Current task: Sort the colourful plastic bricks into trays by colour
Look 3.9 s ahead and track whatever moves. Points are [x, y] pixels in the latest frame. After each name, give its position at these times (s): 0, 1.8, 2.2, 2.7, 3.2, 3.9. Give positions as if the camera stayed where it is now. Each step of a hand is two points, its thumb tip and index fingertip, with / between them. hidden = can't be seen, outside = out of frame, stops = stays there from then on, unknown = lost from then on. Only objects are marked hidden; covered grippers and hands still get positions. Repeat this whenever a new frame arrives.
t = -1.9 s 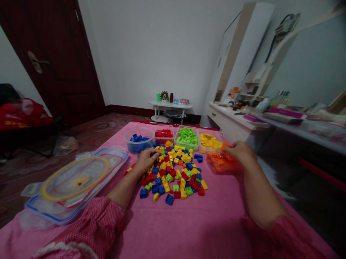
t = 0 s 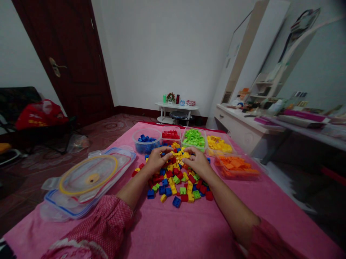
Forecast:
left hand: [172, 153]/[174, 150] [177, 158]/[181, 156] [173, 154]/[174, 153] [173, 162]/[172, 163] [165, 148]/[169, 148] [180, 154]/[181, 148]
right hand: [183, 160]/[184, 152] [216, 127]/[216, 129] [184, 168]/[177, 156] [185, 161]/[179, 156] [176, 163]/[175, 159] [185, 149]/[179, 151]

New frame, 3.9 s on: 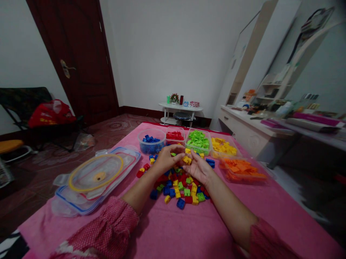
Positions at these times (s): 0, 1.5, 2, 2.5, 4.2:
right hand: [190, 151]/[184, 152] [181, 163]/[179, 159] [192, 148]/[191, 140] [202, 147]/[199, 143] [148, 181]/[147, 176]

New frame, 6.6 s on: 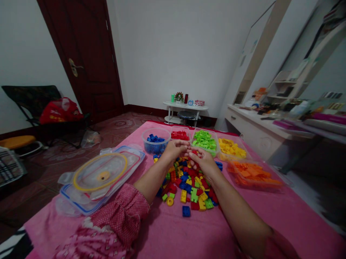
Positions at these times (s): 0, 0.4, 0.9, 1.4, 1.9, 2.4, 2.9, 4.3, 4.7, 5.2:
left hand: [190, 147]/[189, 145] [177, 144]/[179, 142] [179, 147]/[180, 145] [180, 150]/[183, 148] [180, 153]/[183, 151] [179, 152]/[181, 150] [179, 152]/[181, 150] [183, 152]/[184, 151] [183, 160]/[187, 156] [189, 164]/[191, 160]
right hand: [189, 153]/[188, 149] [195, 142]/[197, 141] [187, 119]/[188, 121] [215, 205]/[216, 178] [199, 194]/[195, 175] [175, 176]/[173, 163] [176, 176]/[173, 177] [228, 152]/[225, 150] [205, 176]/[200, 171] [199, 167]/[199, 167]

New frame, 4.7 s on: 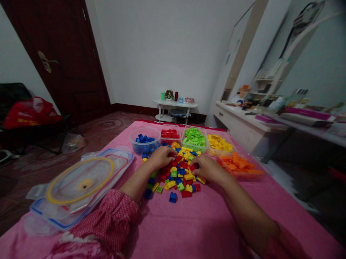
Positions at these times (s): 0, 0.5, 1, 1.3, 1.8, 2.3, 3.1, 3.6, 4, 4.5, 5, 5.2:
long red plastic brick: hidden [188, 163] [185, 157] [188, 154] [190, 154] [189, 157] [178, 156] hidden hidden hidden hidden hidden
left hand: [174, 159]/[178, 155] [179, 162]/[182, 158] [180, 158]/[180, 155] [184, 152]/[182, 150] [172, 154]/[175, 152] [167, 165]/[172, 165] [182, 146]/[185, 149] [175, 124]/[172, 130] [175, 131]/[174, 134] [175, 133]/[172, 133] [181, 133]/[183, 133] [184, 137]/[185, 138]
right hand: [195, 172]/[191, 169] [190, 165]/[189, 164] [186, 162]/[183, 152] [187, 158]/[183, 152] [187, 157]/[185, 152] [186, 160]/[183, 155] [189, 150]/[189, 142] [202, 141]/[200, 138] [206, 139]/[205, 138] [204, 141]/[202, 140] [197, 148]/[194, 148] [190, 156]/[185, 155]

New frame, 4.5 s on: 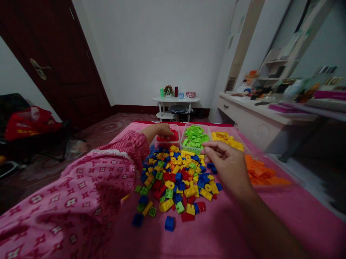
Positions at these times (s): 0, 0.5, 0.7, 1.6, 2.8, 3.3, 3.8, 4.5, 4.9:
left hand: [172, 134]/[169, 135] [179, 135]/[181, 134] [182, 140]/[184, 141] [178, 164]/[180, 157] [139, 134]/[143, 133] [140, 134]/[144, 132] [143, 136]/[147, 135] [162, 162]/[169, 157] [168, 153]/[169, 148]
right hand: [206, 148]/[203, 146] [198, 156]/[194, 154] [189, 165]/[184, 164] [185, 168]/[178, 156] [139, 173]/[135, 172] [146, 174]/[149, 172] [133, 195]/[128, 198] [179, 156]/[178, 152] [177, 162]/[176, 157]

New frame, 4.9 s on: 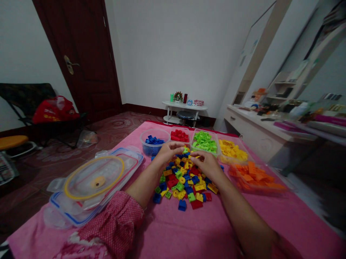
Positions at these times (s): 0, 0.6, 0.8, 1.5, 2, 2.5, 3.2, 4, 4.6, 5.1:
green plastic brick: hidden [181, 168] [179, 173] [189, 158] [189, 161] [202, 143] hidden hidden hidden hidden
left hand: [186, 149]/[185, 146] [167, 167]/[169, 164] [166, 172]/[169, 169] [181, 158]/[178, 161] [190, 156]/[185, 155] [183, 150]/[183, 151] [185, 169]/[186, 167] [178, 155]/[177, 156] stops
right hand: [191, 158]/[190, 155] [180, 173]/[176, 166] [179, 177]/[174, 171] [185, 162]/[183, 157] [184, 164]/[181, 157] [198, 145]/[196, 142] [196, 157]/[194, 156] [171, 185]/[166, 182] [201, 167]/[199, 163] [178, 188]/[178, 183]

